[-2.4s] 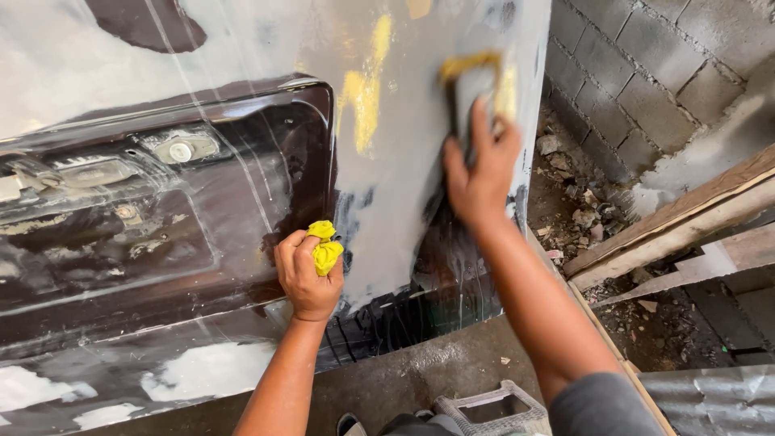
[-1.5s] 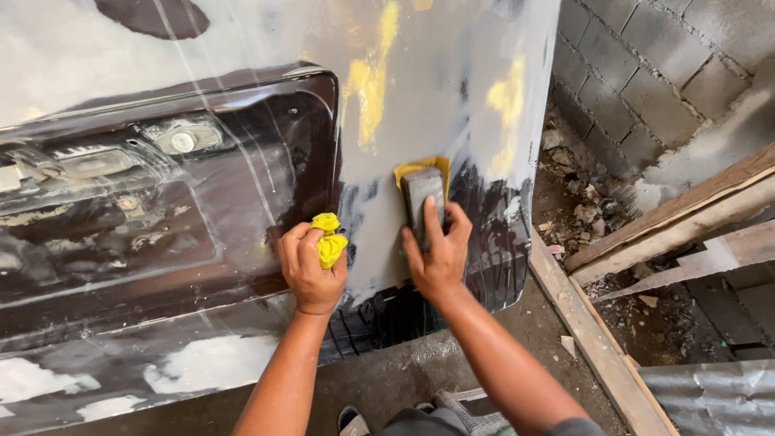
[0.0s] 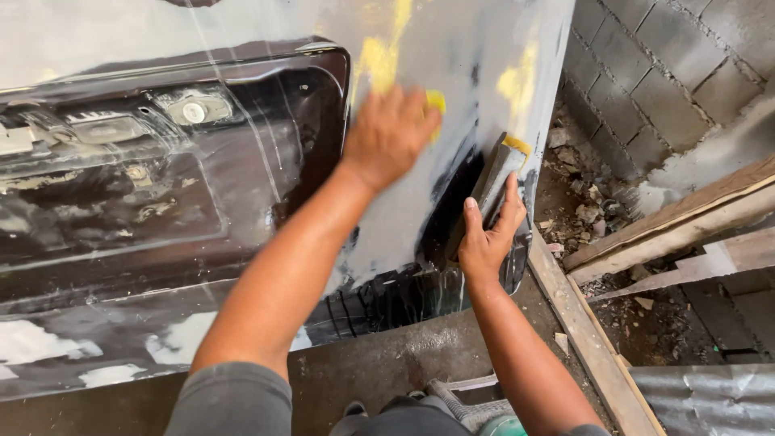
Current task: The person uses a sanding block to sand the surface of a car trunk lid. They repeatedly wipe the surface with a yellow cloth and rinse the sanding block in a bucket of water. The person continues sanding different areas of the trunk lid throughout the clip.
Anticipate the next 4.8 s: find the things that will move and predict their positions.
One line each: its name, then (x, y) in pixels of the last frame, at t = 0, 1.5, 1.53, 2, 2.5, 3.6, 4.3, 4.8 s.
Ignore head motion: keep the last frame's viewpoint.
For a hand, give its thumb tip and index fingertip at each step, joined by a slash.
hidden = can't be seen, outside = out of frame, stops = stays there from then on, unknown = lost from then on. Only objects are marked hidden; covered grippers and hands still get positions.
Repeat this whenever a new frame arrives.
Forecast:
gray sanding block with yellow sandpaper: (489, 197) (468, 193) (464, 192) (456, 188) (417, 202) (401, 217) (474, 240) (454, 246)
yellow cloth: (429, 111) (274, 251) (274, 247) (275, 249) (274, 251) (280, 252) (289, 251) (304, 252)
left hand: (424, 123)/(427, 116) (280, 259)/(273, 237) (280, 259)/(273, 237) (283, 260)/(274, 237) (283, 258)/(272, 236) (287, 261)/(276, 239) (294, 259)/(284, 237) (315, 259)/(301, 238)
right hand: (469, 203)/(513, 176) (448, 188)/(497, 172) (437, 194)/(484, 177) (423, 201)/(458, 172) (395, 216)/(426, 186) (410, 238)/(377, 227) (491, 251)/(442, 253) (461, 261)/(424, 260)

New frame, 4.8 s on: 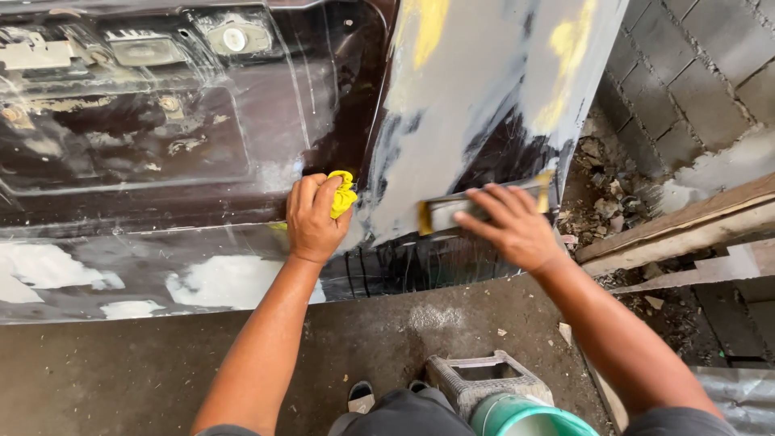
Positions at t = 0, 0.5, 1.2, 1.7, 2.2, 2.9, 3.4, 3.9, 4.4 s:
gray sanding block with yellow sandpaper: (487, 206) (500, 200) (501, 200) (502, 200) (510, 191) (485, 210) (476, 208) (456, 205) (448, 205)
yellow cloth: (341, 193) (347, 192) (349, 188) (347, 189) (367, 198) (368, 182) (368, 179) (361, 175) (356, 172)
left hand: (350, 202)/(340, 178) (356, 201)/(343, 177) (359, 198)/(346, 174) (357, 199)/(344, 175) (369, 204)/(362, 178) (377, 185)/(365, 162) (376, 185)/(366, 162) (372, 184)/(360, 160) (369, 178)/(355, 157)
right hand: (491, 222)/(455, 215) (505, 211)/(474, 207) (491, 224)/(469, 209) (496, 221)/(470, 211) (507, 211)/(481, 197) (484, 226)/(456, 216) (480, 206)/(455, 203) (454, 215)/(427, 210) (447, 200)/(423, 198)

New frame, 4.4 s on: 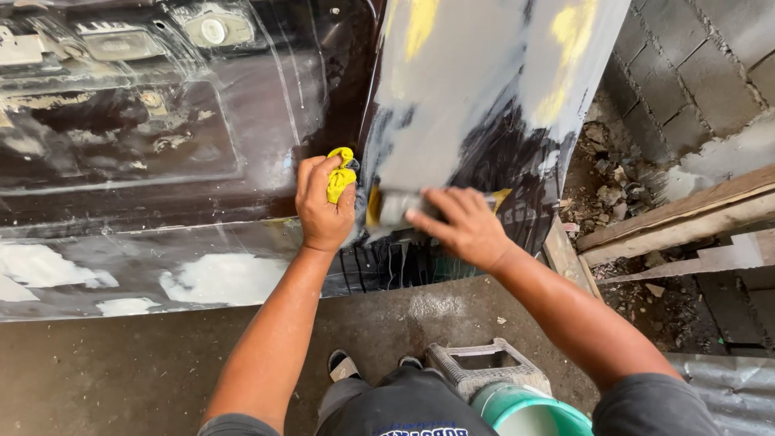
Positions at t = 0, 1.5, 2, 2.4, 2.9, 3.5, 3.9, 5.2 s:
gray sanding block with yellow sandpaper: (436, 206) (577, 119) (541, 126) (535, 152) (504, 111) (416, 170) (446, 52) (425, 131)
yellow cloth: (340, 174) (499, 8) (403, 214) (519, 32) (345, 210) (335, 208) stops
left hand: (354, 180)/(339, 159) (486, 7)/outside (418, 235)/(414, 232) (500, 63)/(507, 57) (350, 224)/(354, 202) (339, 214)/(330, 191) stops
right hand: (435, 200)/(409, 200) (543, 148)/(583, 112) (521, 147)/(556, 110) (515, 162)/(553, 132) (475, 137)/(504, 105) (418, 172)/(397, 149) (438, 107)/(436, 60) (433, 148)/(399, 134)

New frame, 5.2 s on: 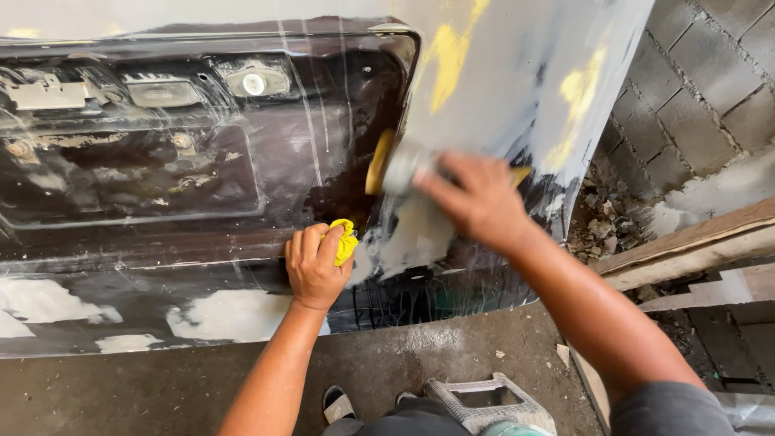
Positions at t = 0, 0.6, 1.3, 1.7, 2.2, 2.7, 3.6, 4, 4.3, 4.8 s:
gray sanding block with yellow sandpaper: (442, 170) (462, 101) (416, 218) (418, 161) (421, 190) (434, 195) (476, 223) (498, 230) (478, 233) (452, 227)
yellow cloth: (344, 241) (344, 243) (344, 245) (344, 241) (344, 241) (385, 218) (470, 43) (392, 215) (512, 107) (365, 241)
left hand: (348, 245)/(340, 225) (349, 248)/(341, 227) (348, 248)/(340, 227) (348, 246)/(340, 226) (349, 246)/(340, 225) (383, 220)/(385, 201) (464, 65)/(470, 57) (427, 236)/(423, 232) (499, 114)/(501, 111) (358, 245)/(370, 228)
right hand: (448, 185)/(418, 173) (453, 139)/(445, 103) (423, 214)/(392, 199) (415, 189)/(401, 164) (423, 194)/(408, 173) (435, 210)/(439, 180) (459, 228)/(495, 208) (486, 227)/(521, 211) (465, 231)/(503, 217) (430, 231)/(470, 212)

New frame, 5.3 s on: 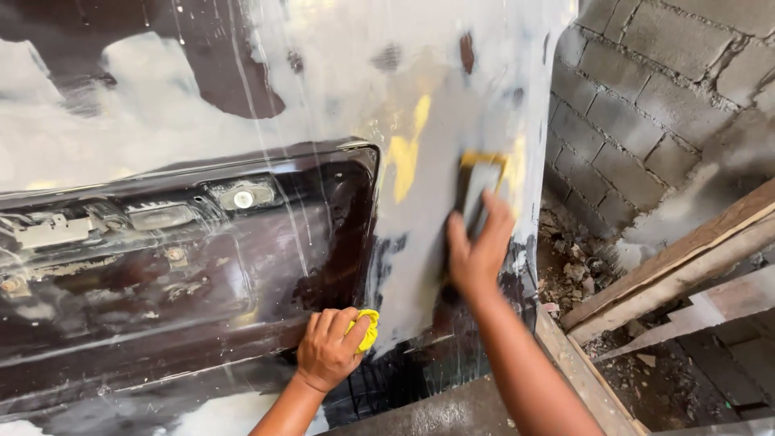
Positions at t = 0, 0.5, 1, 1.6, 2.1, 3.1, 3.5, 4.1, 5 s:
gray sanding block with yellow sandpaper: (476, 218) (484, 174) (480, 181) (453, 203) (454, 222) (442, 189) (482, 128) (455, 192) (433, 162)
yellow cloth: (364, 329) (359, 329) (371, 297) (372, 293) (373, 293) (372, 294) (372, 297) (370, 297) (350, 293)
left hand: (360, 336)/(368, 316) (363, 333)/(361, 312) (377, 299)/(371, 278) (377, 298)/(370, 277) (375, 301)/(370, 277) (378, 300)/(371, 279) (376, 301)/(370, 279) (377, 298)/(367, 280) (361, 290)/(346, 278)
right hand: (453, 222)/(488, 196) (461, 190)/(493, 160) (451, 197)/(484, 171) (429, 226)/(455, 197) (433, 240)/(455, 215) (429, 217)/(439, 189) (451, 149)/(476, 119) (439, 215)/(455, 188) (420, 191)/(433, 159)

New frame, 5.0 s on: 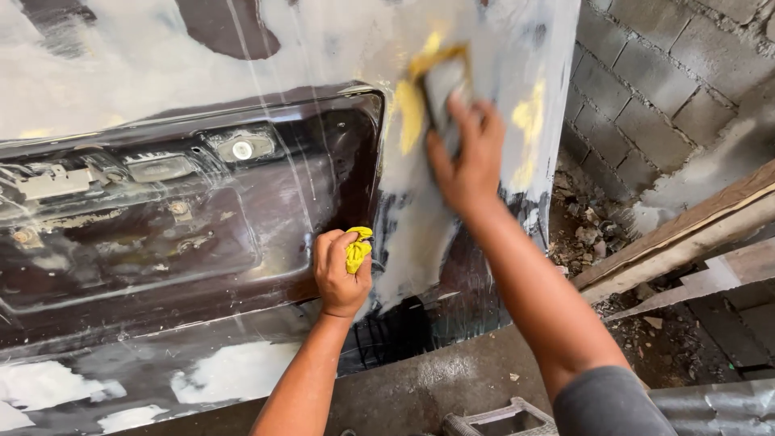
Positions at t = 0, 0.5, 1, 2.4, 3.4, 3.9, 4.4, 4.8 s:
gray sanding block with yellow sandpaper: (451, 111) (415, 131) (470, 244) (486, 245) (411, 271) (437, 258) (371, 307) (365, 314)
yellow cloth: (357, 249) (357, 251) (391, 153) (382, 295) (277, 297) (272, 299) (244, 295) (258, 295)
left hand: (368, 247)/(353, 234) (369, 248)/(354, 234) (384, 160)/(389, 140) (391, 309)/(394, 302) (282, 306)/(281, 286) (277, 309)/(272, 291) (258, 298)/(246, 284) (264, 300)/(254, 285)
right hand: (434, 144)/(450, 107) (415, 159)/(418, 121) (449, 259)/(470, 234) (476, 238)/(509, 223) (398, 259)/(441, 259) (425, 241)/(466, 241) (385, 321)/(344, 319) (382, 323)/(339, 325)

